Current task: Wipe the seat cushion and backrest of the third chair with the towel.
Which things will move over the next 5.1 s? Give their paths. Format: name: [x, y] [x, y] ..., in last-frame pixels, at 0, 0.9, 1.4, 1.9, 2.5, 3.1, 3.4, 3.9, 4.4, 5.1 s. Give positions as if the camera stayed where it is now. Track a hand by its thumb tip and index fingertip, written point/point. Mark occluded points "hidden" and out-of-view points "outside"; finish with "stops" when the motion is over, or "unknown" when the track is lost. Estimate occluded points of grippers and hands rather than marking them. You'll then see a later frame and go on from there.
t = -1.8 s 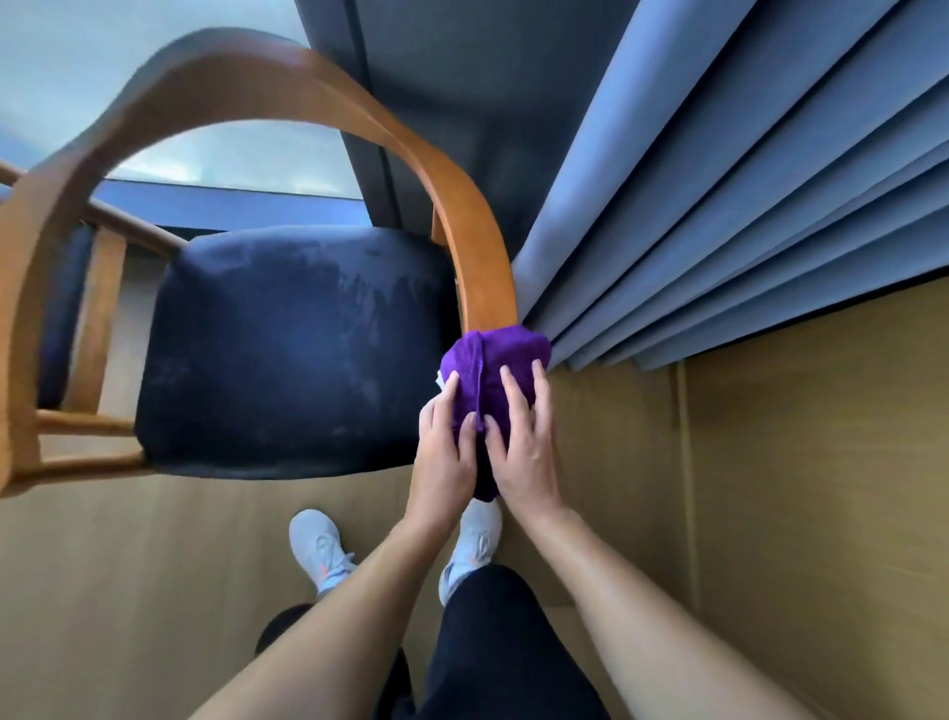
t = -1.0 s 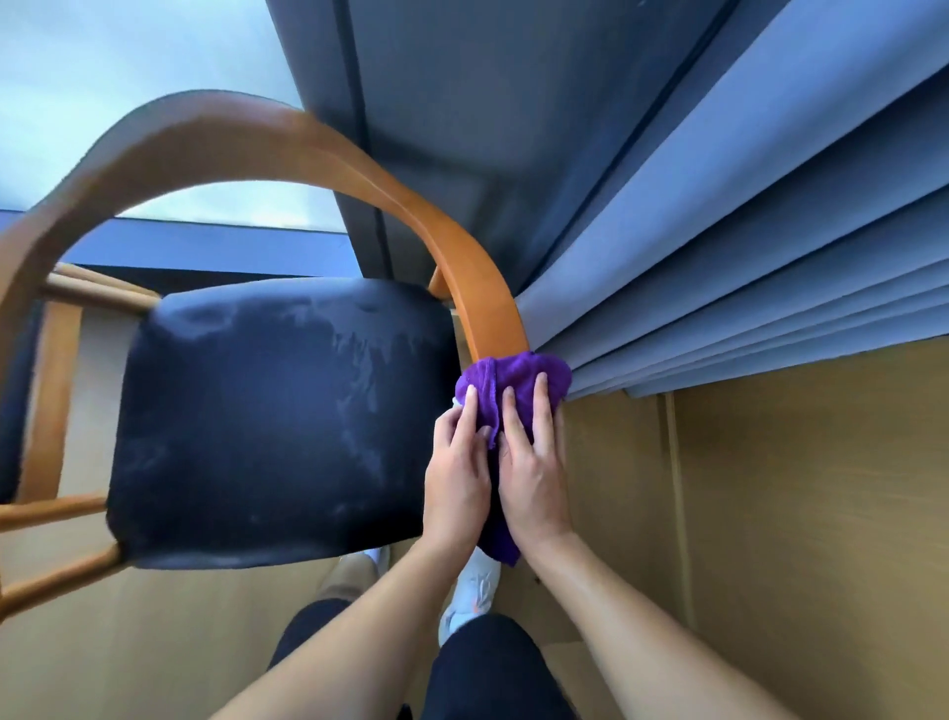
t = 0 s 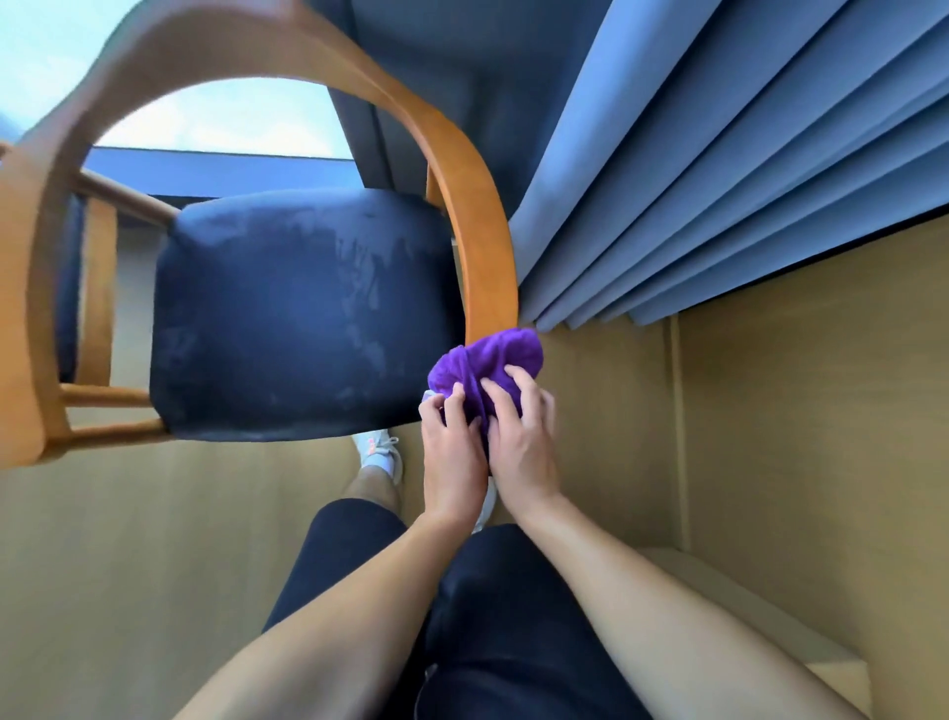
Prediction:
purple towel: [483, 374] [479, 260] [486, 246] [488, 337] [498, 383] [504, 349] [496, 333] [489, 268] [438, 122] [357, 65]
left hand: [468, 411]/[470, 384] [461, 275]/[460, 257] [472, 252]/[468, 236] [455, 327]/[472, 308] [488, 359]/[471, 339] [514, 334]/[489, 284] [483, 390]/[484, 343] [475, 293]/[468, 262] [410, 157]/[410, 129] [333, 82]/[349, 40]
right hand: [497, 410]/[491, 383] [482, 278]/[479, 257] [507, 221]/[498, 216] [488, 336]/[506, 283] [552, 351]/[537, 320] [575, 303]/[561, 261] [517, 398]/[518, 341] [486, 320]/[501, 272] [437, 176]/[429, 132] [378, 122]/[396, 49]

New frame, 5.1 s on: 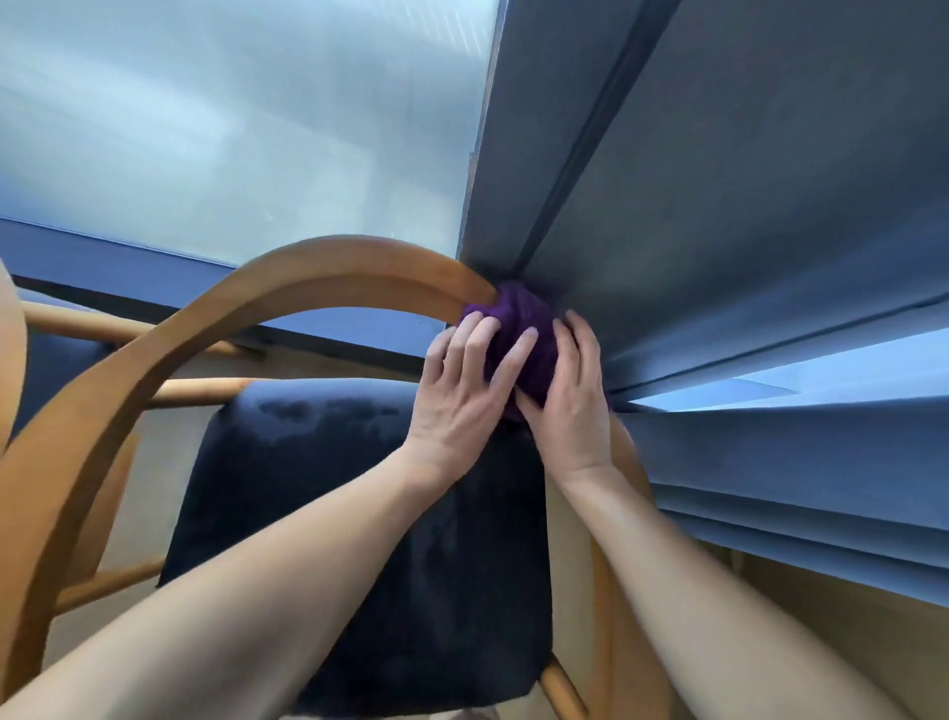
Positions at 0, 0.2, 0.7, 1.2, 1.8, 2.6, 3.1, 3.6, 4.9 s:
purple towel: [517, 338] [512, 324] [484, 315] [390, 279] [204, 315] outside outside [168, 316] [637, 503]
left hand: [490, 362]/[523, 326] [521, 358]/[556, 328] [436, 314]/[479, 285] [331, 276]/[359, 235] [166, 392]/[121, 325] outside [16, 718]/outside [183, 404]/[115, 324] [599, 517]/[629, 490]
right hand: [519, 387]/[564, 325] [528, 388]/[566, 331] [489, 349]/[502, 295] [400, 295]/[391, 240] [214, 371]/[149, 316] outside [22, 663]/outside [212, 374]/[154, 313] [603, 570]/[642, 524]

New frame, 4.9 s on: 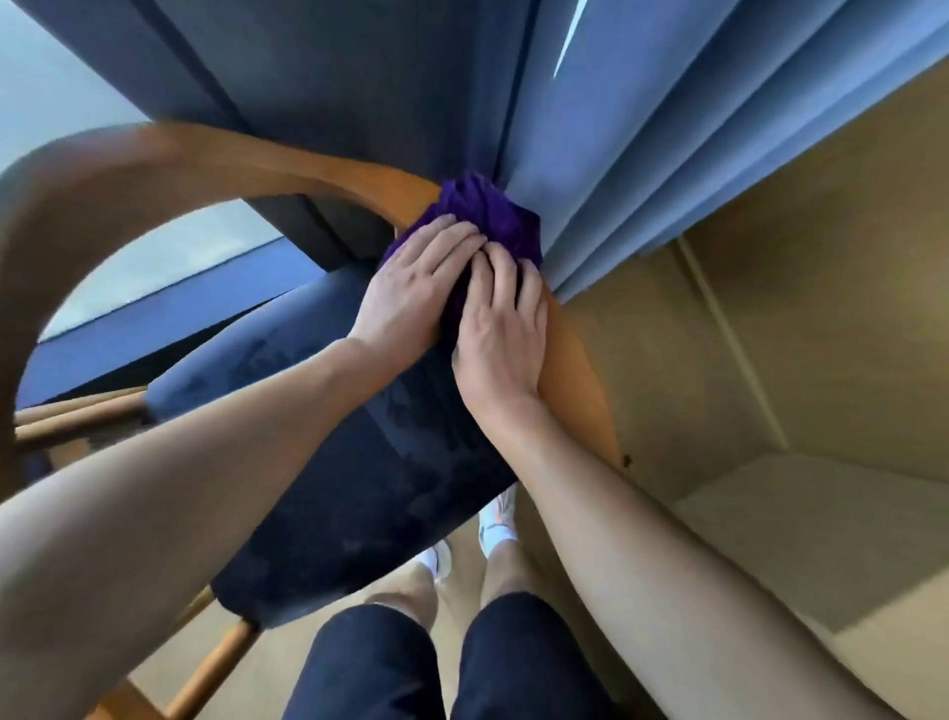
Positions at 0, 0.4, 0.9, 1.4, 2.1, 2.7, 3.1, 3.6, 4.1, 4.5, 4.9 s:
purple towel: [474, 240] [596, 419] [497, 255] [286, 158] [79, 205] [7, 402] outside outside outside outside hidden
left hand: [457, 277]/[467, 236] [570, 458]/[604, 430] [456, 291]/[471, 246] [250, 199]/[256, 158] [82, 230]/outside outside [72, 581]/outside outside outside unknown
right hand: [481, 314]/[489, 255] [578, 499]/[614, 456] [477, 329]/[494, 261] [330, 211]/[295, 165] [83, 232]/outside [13, 405]/outside [63, 550]/outside outside outside unknown

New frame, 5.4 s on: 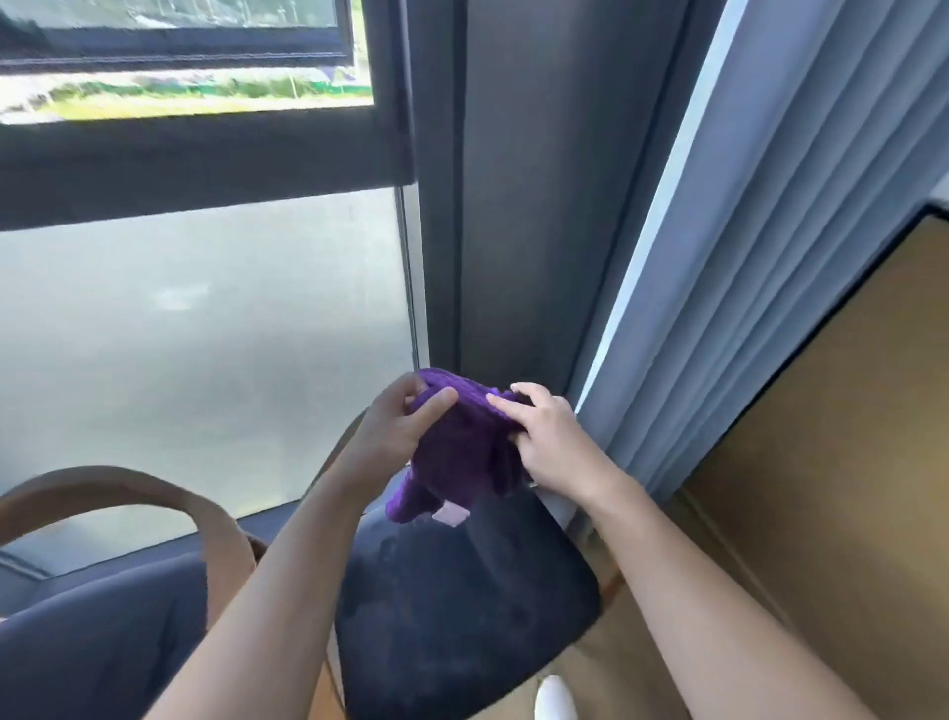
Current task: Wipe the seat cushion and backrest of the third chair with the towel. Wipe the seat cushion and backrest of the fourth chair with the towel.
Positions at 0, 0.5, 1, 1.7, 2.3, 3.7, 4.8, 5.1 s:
purple towel: [460, 445] [562, 506] [646, 611] outside outside outside outside outside
left hand: [454, 391]/[428, 415] [562, 474]/[538, 436] [635, 520]/[647, 516] [670, 588]/[680, 600] outside outside outside outside
right hand: [522, 429]/[489, 396] [642, 466]/[615, 449] [692, 556]/[692, 515] [605, 692]/[620, 662] outside outside outside outside

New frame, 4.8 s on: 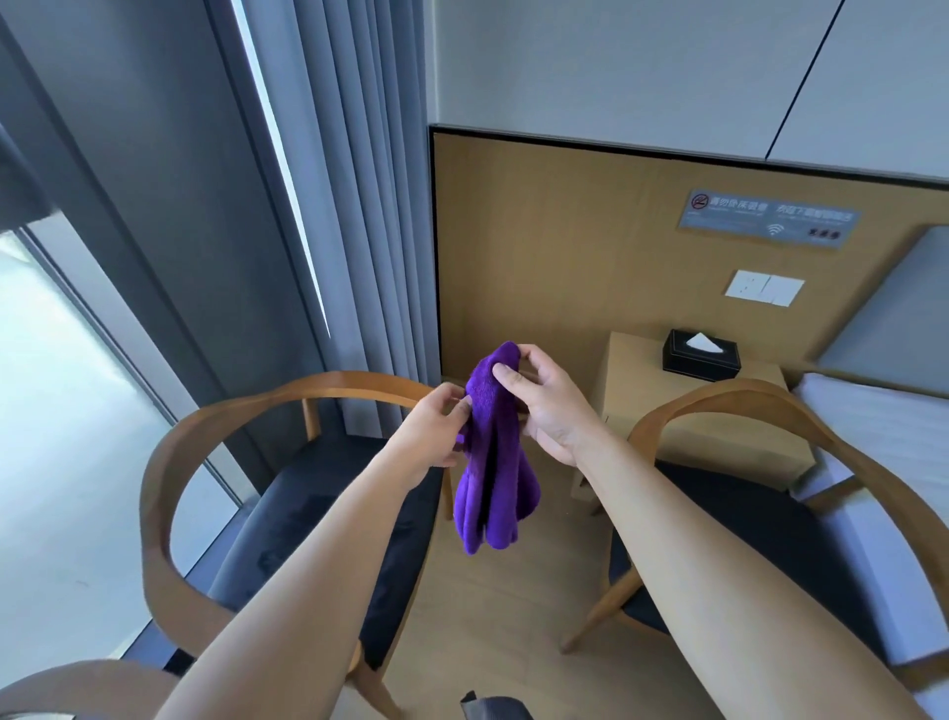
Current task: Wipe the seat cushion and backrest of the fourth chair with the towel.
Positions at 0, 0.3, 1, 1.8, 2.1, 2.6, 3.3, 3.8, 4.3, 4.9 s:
purple towel: [494, 450] [496, 457] [495, 484] [474, 483] [492, 472] [577, 503] [837, 617] [947, 677] [922, 701] [891, 634]
left hand: [469, 396]/[476, 403] [456, 396]/[460, 379] [450, 390]/[464, 404] [472, 409]/[484, 402] [451, 414]/[475, 392] [585, 416]/[544, 390] [817, 492]/[771, 495] [819, 538]/[814, 509] [768, 589]/[783, 569] [745, 539]/[750, 514]
right hand: [493, 367]/[492, 364] [533, 402]/[524, 398] [520, 439]/[509, 399] [518, 403]/[510, 408] [564, 403]/[554, 368] [602, 414]/[589, 407] [923, 536]/[910, 497] outside outside outside

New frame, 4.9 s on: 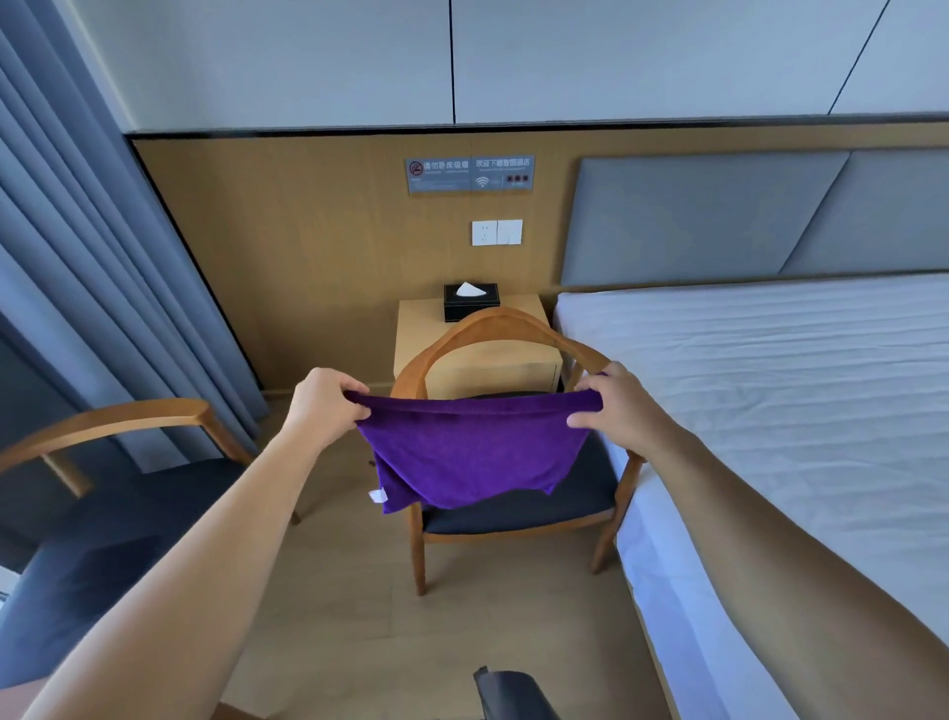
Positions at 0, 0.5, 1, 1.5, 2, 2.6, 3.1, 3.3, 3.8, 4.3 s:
purple towel: [472, 447] [485, 463] [511, 464] [541, 451] [548, 439] [553, 429] [554, 416] [558, 424] [534, 425] [496, 451]
left hand: [363, 418]/[369, 398] [452, 379]/[441, 392] [488, 411]/[518, 409] [504, 436]/[503, 431] [515, 422]/[513, 398] [531, 415]/[535, 403] [515, 422]/[519, 396] [520, 427]/[530, 405] [497, 393]/[487, 380] [507, 376]/[504, 346]
right hand: [565, 418]/[577, 389] [526, 386]/[545, 396] [516, 413]/[512, 393] [562, 365]/[536, 357] [581, 352]/[559, 342] [586, 336]/[563, 328] [591, 327]/[566, 320] [596, 333]/[568, 325] [598, 352]/[579, 347] [505, 392]/[512, 355]

